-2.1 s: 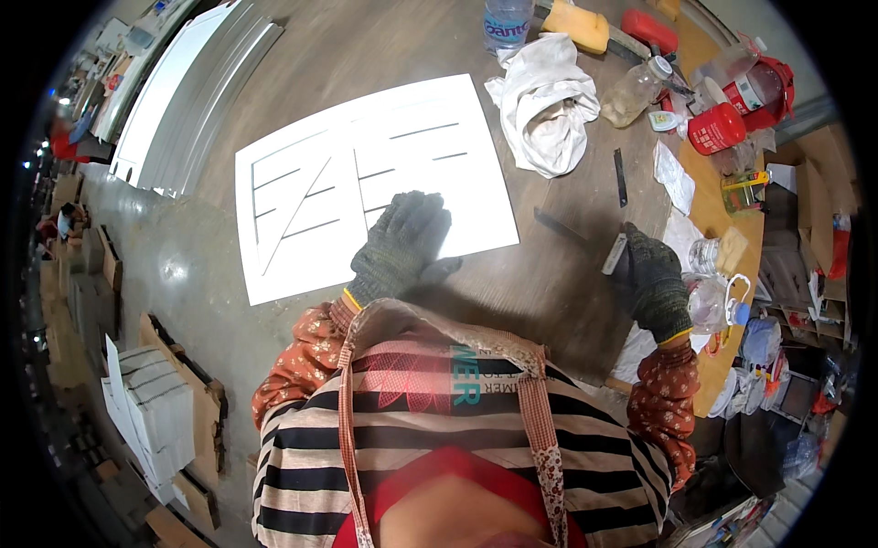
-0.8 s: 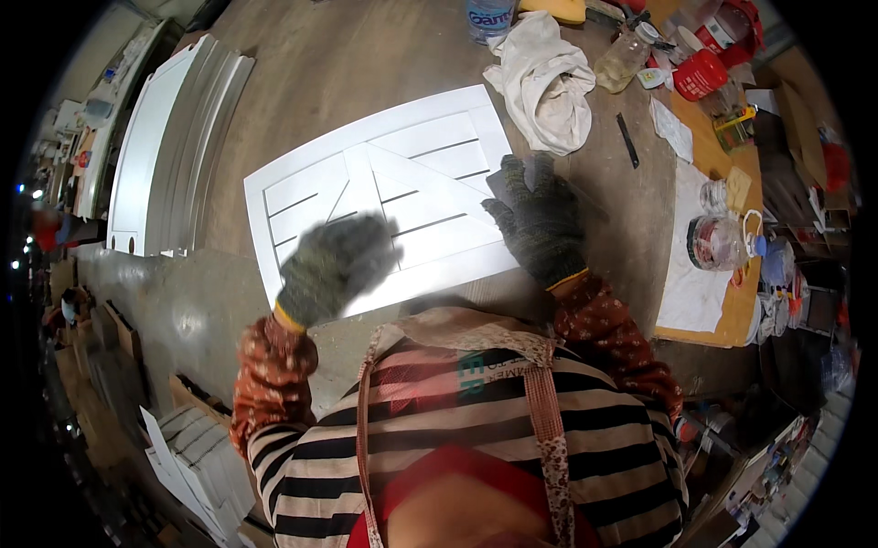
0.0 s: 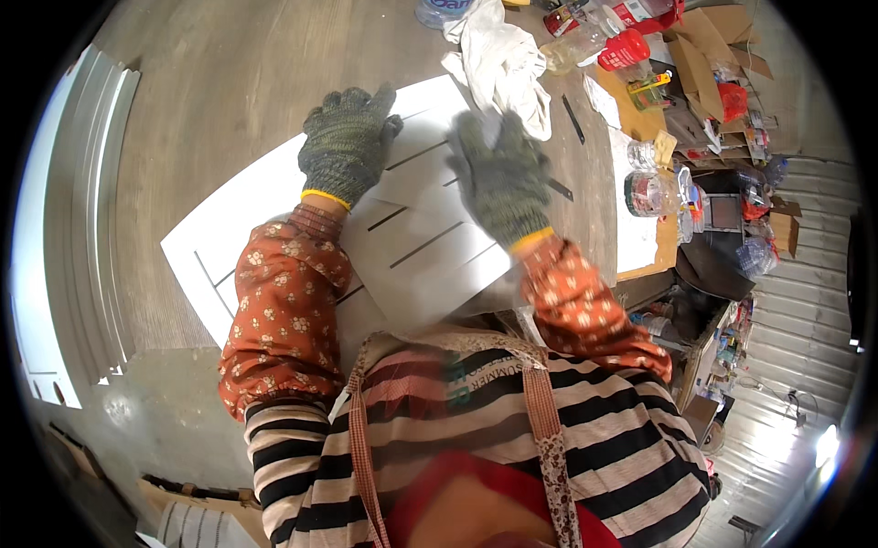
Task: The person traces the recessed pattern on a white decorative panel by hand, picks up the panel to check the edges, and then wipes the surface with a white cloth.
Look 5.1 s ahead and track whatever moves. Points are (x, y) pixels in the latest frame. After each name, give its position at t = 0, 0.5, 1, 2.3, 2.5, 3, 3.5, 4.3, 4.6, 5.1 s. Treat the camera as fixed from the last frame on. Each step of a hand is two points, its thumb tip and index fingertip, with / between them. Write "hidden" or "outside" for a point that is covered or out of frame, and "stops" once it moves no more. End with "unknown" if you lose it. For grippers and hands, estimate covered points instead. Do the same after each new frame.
gray sanding pad: (477, 151) (491, 159) (492, 161) (459, 123) (462, 119) (484, 105) (498, 109) (514, 106) (545, 127) (541, 131)
white cloth: (501, 66) (501, 66) (501, 66) (501, 66) (501, 66) (505, 48) (508, 50) (513, 49) (505, 58) (501, 65)
left hand: (392, 123)/(388, 94) (395, 121)/(388, 92) (395, 120)/(388, 91) (398, 122)/(390, 91) (398, 122)/(389, 92) (398, 123)/(388, 93) (396, 121)/(388, 91) (395, 122)/(389, 90) (390, 122)/(382, 90) (230, 320)/(181, 307)
right hand: (457, 155)/(470, 115) (462, 166)/(484, 124) (466, 167)/(482, 129) (447, 131)/(455, 95) (453, 122)/(455, 100) (454, 111)/(457, 90) (483, 115)/(496, 83) (493, 113)/(508, 80) (514, 138)/(538, 96) (494, 223)/(502, 193)

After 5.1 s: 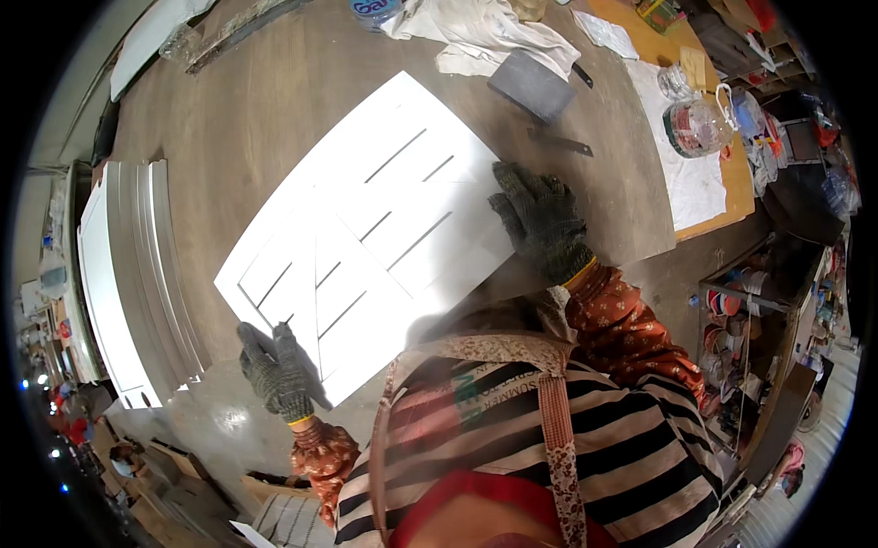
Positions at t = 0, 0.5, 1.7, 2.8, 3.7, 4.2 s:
white decorative grooved panel: (357, 230) (336, 217) (335, 222) (345, 229) stops
thin metal scraper blade: (560, 141) (560, 141) (564, 239) hidden (483, 221) (477, 213)
left hand: (281, 330)/(241, 324) (227, 240)/(210, 211) (410, 328)/(433, 272) (463, 261)/(460, 228) stops
right hand: (502, 202)/(502, 168) (509, 249)/(507, 216) (574, 249)/(557, 226) (499, 236)/(493, 216) (507, 251)/(492, 214) (504, 240)/(489, 210)

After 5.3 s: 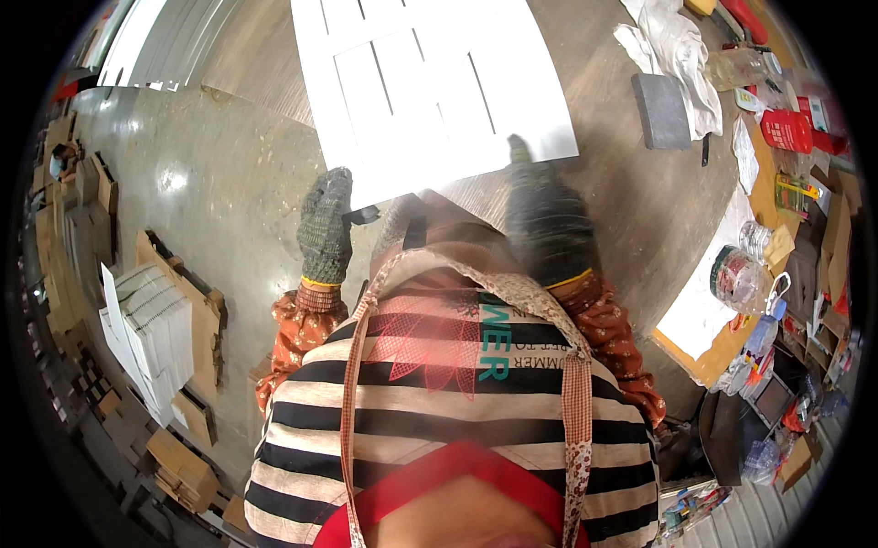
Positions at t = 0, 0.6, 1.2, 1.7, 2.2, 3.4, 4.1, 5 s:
white decorative grooved panel: (425, 48) (438, 51) (440, 50) (441, 54) (442, 58) (441, 51) (456, 53) (455, 53)
thin metal scraper blade: hidden (485, 159) hidden hidden hidden hidden hidden (517, 160)
left hand: (348, 202)/(345, 178) (392, 222)/(395, 181) (398, 185)/(400, 177) (403, 187)/(399, 174) (404, 187)/(406, 172) (404, 198)/(398, 174) (423, 171)/(422, 191) (417, 170)/(420, 195)
right hand: (517, 180)/(517, 138) (485, 200)/(484, 154) (465, 227)/(467, 201) (472, 217)/(468, 184) (451, 211)/(452, 172) (442, 203)/(446, 167) (506, 191)/(502, 150) (460, 198)/(482, 165)

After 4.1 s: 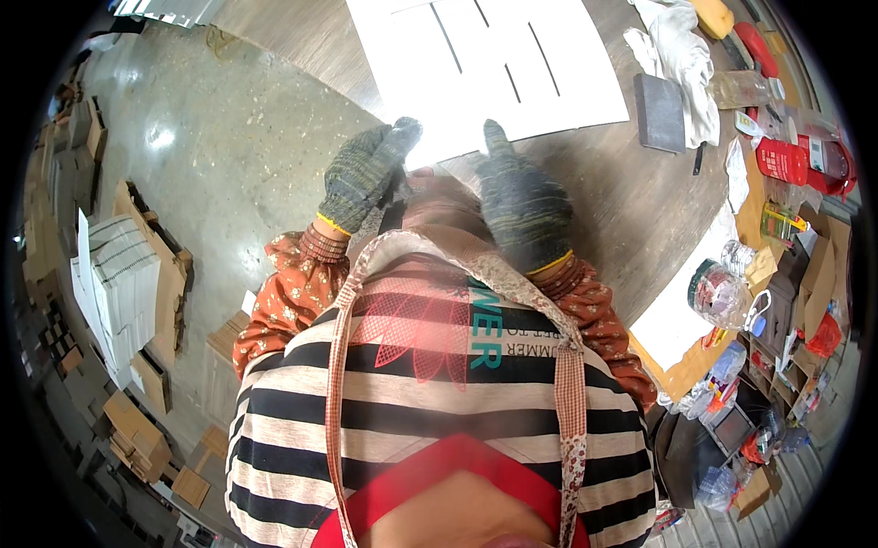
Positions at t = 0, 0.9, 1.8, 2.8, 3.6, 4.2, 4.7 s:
white decorative grooved panel: (471, 23) (469, 23) (474, 22) (434, 40) (448, 59) (441, 50) (433, 50)
thin metal scraper blade: hidden (511, 134) (450, 149) (503, 97) (345, 181) (316, 54) (304, 59)
left hand: (415, 129)/(410, 153) (409, 127)/(407, 156) (399, 160)/(406, 127) (352, 182)/(364, 177) (282, 76)/(270, 64) (284, 62)/(269, 53) (274, 64)/(261, 55)
right hand: (495, 165)/(497, 126) (448, 162)/(475, 136) (452, 191)/(444, 152) (520, 118)/(513, 94) (380, 198)/(347, 177) (337, 50)/(329, 44) (336, 55)/(318, 58)

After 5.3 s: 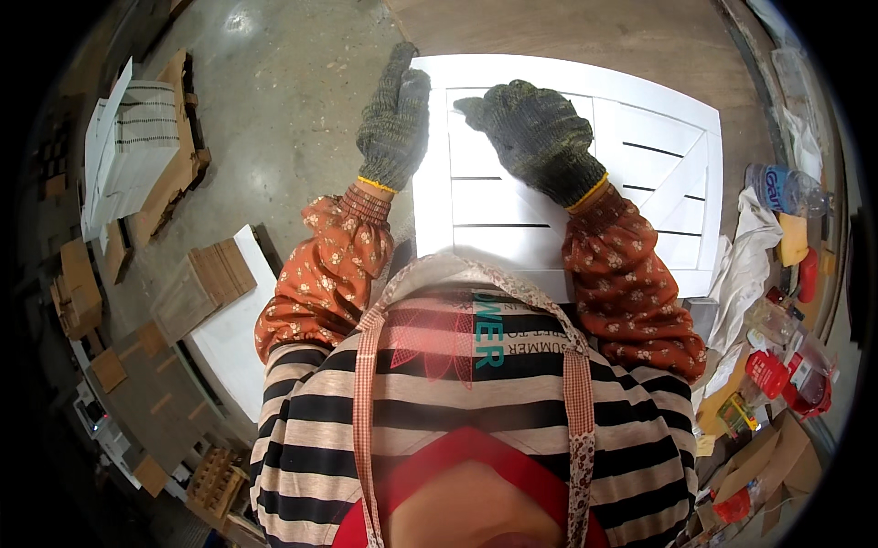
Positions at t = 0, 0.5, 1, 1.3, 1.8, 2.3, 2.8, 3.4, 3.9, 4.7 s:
white decorative grooved panel: (576, 173) (580, 175) (581, 172) (580, 170) (582, 170) (584, 168) (582, 166) (576, 166) (562, 167) (557, 160)
thin metal scraper blade: (460, 112) (461, 127) (468, 110) (466, 130) (470, 103) (472, 109) (476, 128) (478, 131) (457, 139) (433, 97)
left hand: (422, 82)/(410, 53) (425, 81)/(416, 52) (424, 79)/(413, 55) (426, 78)/(413, 51) (431, 77)/(416, 48) (434, 75)/(421, 46) (430, 74)/(418, 43) (427, 74)/(424, 49) (417, 71)/(407, 40) (400, 96)/(401, 74)
right hand: (492, 121)/(466, 109) (496, 130)/(469, 120) (493, 122)/(472, 112) (492, 132)/(484, 126) (490, 117)/(486, 104) (496, 118)/(484, 110) (502, 136)/(480, 120) (491, 177)/(482, 134) (481, 172)/(467, 133) (465, 123)/(432, 94)

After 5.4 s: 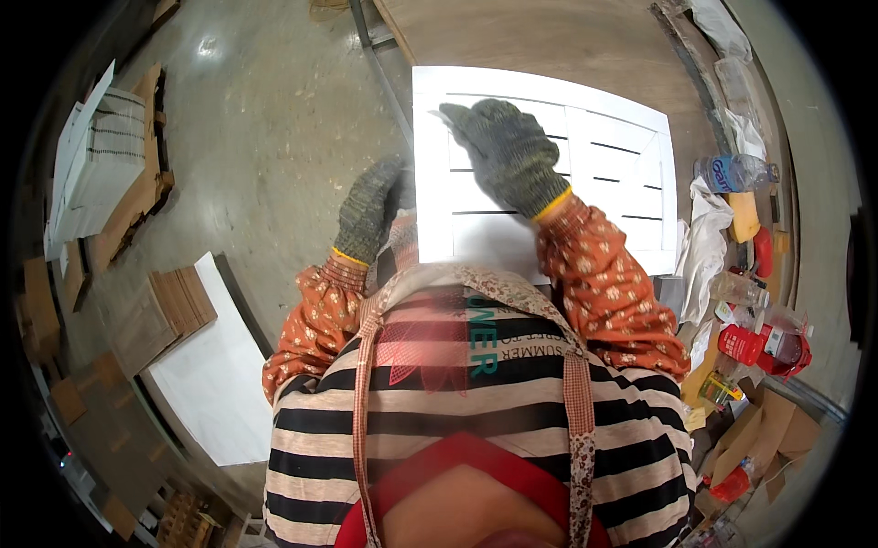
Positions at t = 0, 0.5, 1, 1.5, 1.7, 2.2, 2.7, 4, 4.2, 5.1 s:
white decorative grooved panel: (553, 167) (544, 165) (532, 167) (523, 177) (529, 175) (533, 154) (513, 153) (470, 140) (498, 140) (501, 128)
thin metal scraper blade: (440, 115) (409, 134) (400, 109) (376, 94) (389, 89) (406, 147) (597, 246) (613, 153) (603, 119) (647, 209)
left hand: (393, 193)/(391, 165) (422, 211)/(427, 189) (439, 221)/(448, 205) (448, 227)/(456, 208) (452, 240)/(460, 212) (438, 239)/(436, 205) (392, 235)/(396, 204) (295, 147)/(268, 124) (377, 89)/(364, 48) (489, 61)/(496, 42)
right hand: (471, 138)/(444, 112) (451, 153)/(414, 130) (436, 113)/(416, 107) (412, 74)/(409, 72) (422, 89)/(422, 88) (439, 157)/(428, 147) (606, 271)/(611, 256) (602, 174)/(596, 160) (595, 138)/(592, 130) (526, 177)/(526, 178)

